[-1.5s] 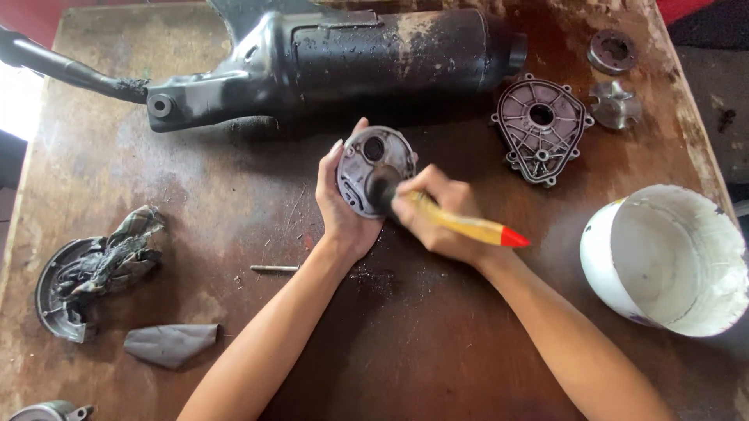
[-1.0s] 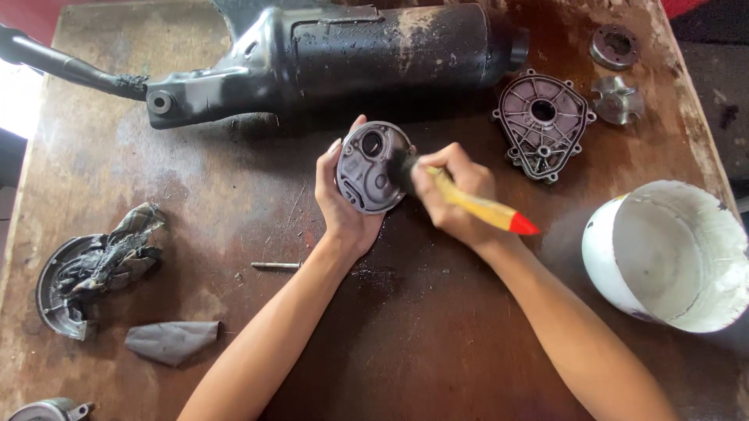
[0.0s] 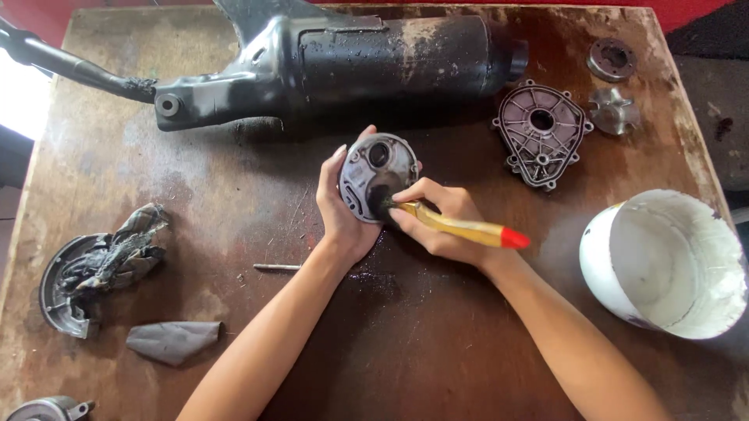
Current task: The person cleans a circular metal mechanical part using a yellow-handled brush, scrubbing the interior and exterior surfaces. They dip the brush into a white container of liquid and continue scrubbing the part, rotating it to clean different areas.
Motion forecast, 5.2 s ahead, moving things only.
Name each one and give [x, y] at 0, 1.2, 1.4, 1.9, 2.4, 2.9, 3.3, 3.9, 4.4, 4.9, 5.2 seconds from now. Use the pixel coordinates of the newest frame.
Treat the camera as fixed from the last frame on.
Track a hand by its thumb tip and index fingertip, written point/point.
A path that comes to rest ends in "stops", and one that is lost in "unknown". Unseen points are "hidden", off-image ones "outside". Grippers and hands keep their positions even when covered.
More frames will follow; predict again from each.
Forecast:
round metal cover: [378, 177] [380, 177] [382, 177] [381, 176] [384, 177] [385, 177] [384, 180] [386, 179] [391, 182] [395, 184] [392, 174]
yellow-handled brush with red tip: [447, 223] [449, 219] [462, 201] [456, 205] [451, 221] [463, 206] [451, 229] [452, 228] [462, 201] [481, 191] [469, 206]
left hand: [338, 151]/[374, 125] [342, 150]/[377, 116] [344, 151]/[375, 118] [344, 149]/[376, 116] [347, 147]/[379, 114] [344, 146]/[374, 115] [345, 148]/[379, 116] [344, 145]/[383, 118] [357, 154]/[391, 124] [366, 159]/[395, 122] [360, 154]/[381, 119]
right hand: [398, 210]/[404, 196] [399, 207]/[399, 198] [421, 163]/[425, 153] [400, 193]/[397, 181] [405, 196]/[406, 190] [425, 168]/[430, 163] [404, 199]/[407, 189] [408, 192]/[422, 185] [426, 163]/[440, 153] [434, 162]/[440, 155] [424, 179]/[429, 172]

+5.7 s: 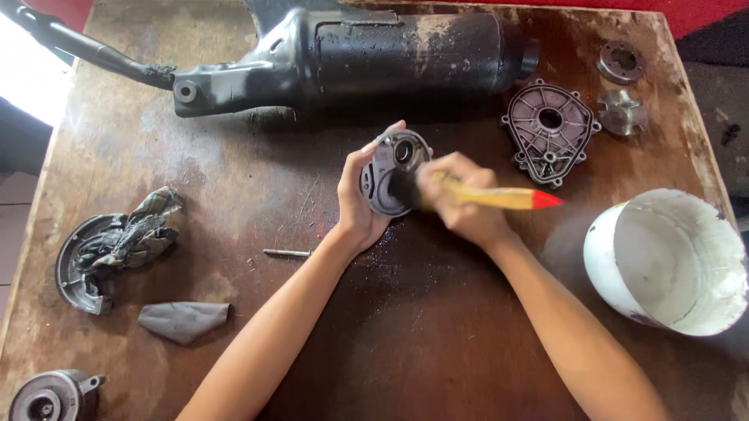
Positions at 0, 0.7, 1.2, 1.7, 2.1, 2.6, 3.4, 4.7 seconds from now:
yellow-handled brush with red tip: [473, 195] [467, 200] [468, 210] [456, 223] [467, 200] [466, 208] [465, 211] [471, 209]
left hand: [368, 147]/[405, 124] [360, 142]/[398, 116] [365, 142]/[409, 121] [370, 144]/[409, 120] [369, 142]/[407, 120] [355, 140]/[398, 118] [346, 146]/[386, 120] [331, 136]/[399, 113]
right hand: [417, 195]/[416, 192] [422, 171]/[430, 161] [408, 202]/[410, 189] [403, 197]/[412, 175] [427, 169]/[435, 160] [415, 192]/[417, 187] [431, 174]/[435, 172] [431, 168]/[438, 161]

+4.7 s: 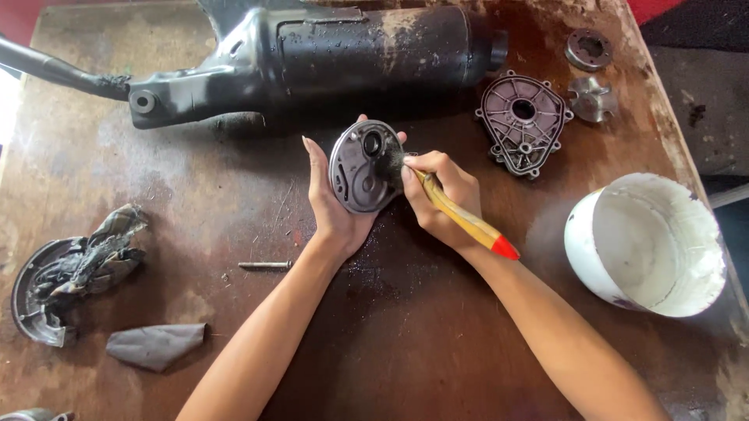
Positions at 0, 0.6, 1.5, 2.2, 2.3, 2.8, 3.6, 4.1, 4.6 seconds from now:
round metal cover: [367, 166] [380, 177] [369, 180] [380, 172] [381, 173] [364, 173] stops
yellow-handled brush with red tip: [447, 207] [460, 189] [573, 216] [748, 215] [654, 200] [427, 195] [421, 220] [435, 208] [454, 184]
left hand: [302, 141]/[370, 115] [344, 150]/[391, 131] [340, 143]/[397, 146] [334, 140]/[393, 135] [334, 139]/[388, 133] [327, 147]/[362, 120] [330, 147]/[365, 124] [327, 148]/[361, 122] [326, 148]/[357, 124]
right hand: [405, 169]/[411, 161] [414, 159]/[433, 140] [510, 183]/[528, 184] [645, 175]/[648, 175] [566, 167]/[569, 168] [376, 185]/[378, 177] [369, 201]/[372, 192] [391, 181]/[397, 177] [415, 154]/[417, 154]

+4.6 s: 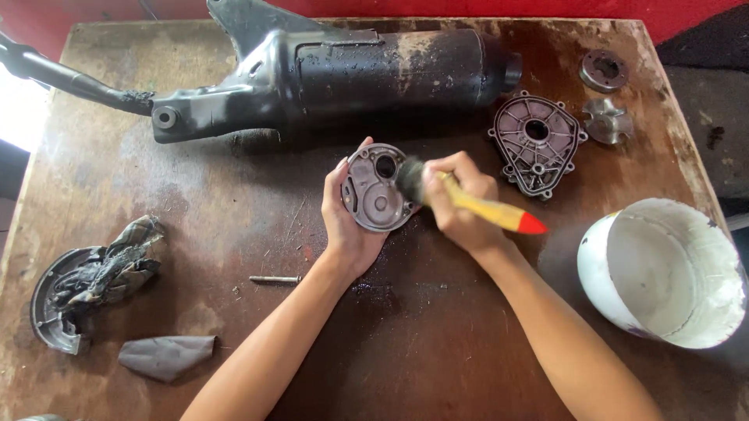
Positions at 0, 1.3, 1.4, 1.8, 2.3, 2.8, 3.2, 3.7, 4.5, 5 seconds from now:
round metal cover: [380, 187] [389, 193] [389, 192] [388, 196] [391, 197] [388, 195] [389, 199] [390, 194] stops
yellow-handled brush with red tip: [469, 202] [464, 210] [463, 204] [456, 212] [445, 221] [455, 207] [451, 219] [462, 211] [468, 214] [461, 229]
left hand: [342, 163]/[373, 139] [350, 166]/[393, 160] [351, 167]/[394, 159] [354, 168]/[390, 145] [360, 170]/[391, 146] [357, 164]/[388, 142] [357, 169]/[387, 144] [355, 166]/[382, 138] [350, 169]/[381, 142] [350, 170]/[379, 144]
right hand: [431, 171]/[432, 171] [417, 186]/[416, 183] [426, 171]/[427, 166] [410, 188]/[410, 177] [402, 187]/[411, 170] [415, 176]/[416, 170] [407, 187]/[410, 175] [419, 182]/[421, 181] [430, 184]/[434, 183] [416, 214]/[420, 213]

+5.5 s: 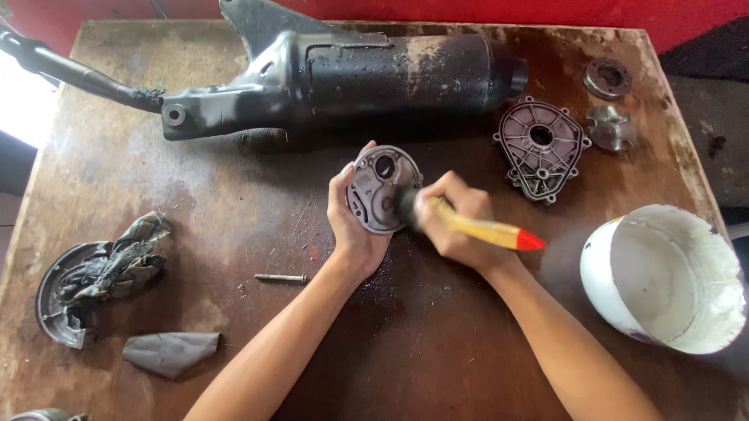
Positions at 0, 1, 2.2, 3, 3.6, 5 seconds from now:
yellow-handled brush with red tip: [468, 226] [450, 232] [445, 238] [464, 219] [463, 221] [464, 195]
right hand: [423, 200]/[427, 201] [400, 223]/[404, 212] [395, 228]/[402, 216] [421, 187]/[428, 179] [418, 187]/[425, 177] [420, 173]/[419, 170]

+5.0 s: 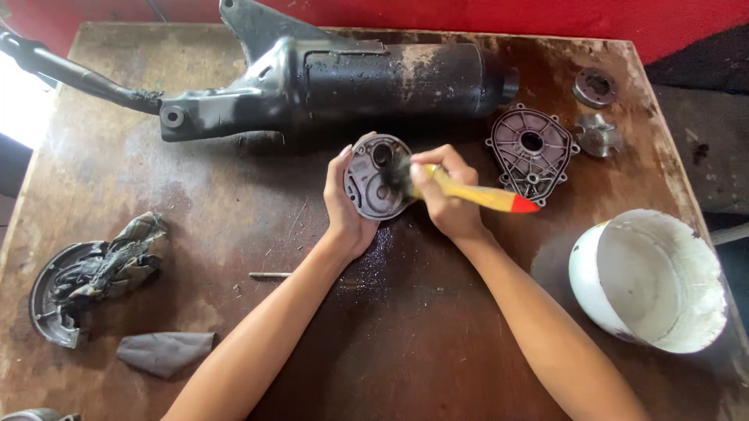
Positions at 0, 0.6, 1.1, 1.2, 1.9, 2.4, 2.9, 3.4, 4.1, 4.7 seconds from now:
yellow-handled brush with red tip: [461, 191] [461, 199] [469, 190] [453, 208] [458, 197] [443, 209] [435, 243] [442, 214] [447, 202] [450, 199]
left hand: [345, 151]/[376, 135] [345, 154]/[377, 140] [344, 154]/[373, 139] [344, 154]/[373, 139] [346, 156]/[374, 139] [346, 154]/[377, 142] [353, 155]/[386, 144] stops
right hand: [417, 169]/[416, 167] [417, 180]/[417, 176] [429, 169]/[427, 169] [408, 202]/[408, 199] [416, 168]/[416, 164] [393, 197]/[393, 183] [384, 223]/[384, 213] [399, 183]/[401, 169] [408, 165]/[409, 153] [412, 160]/[419, 145]

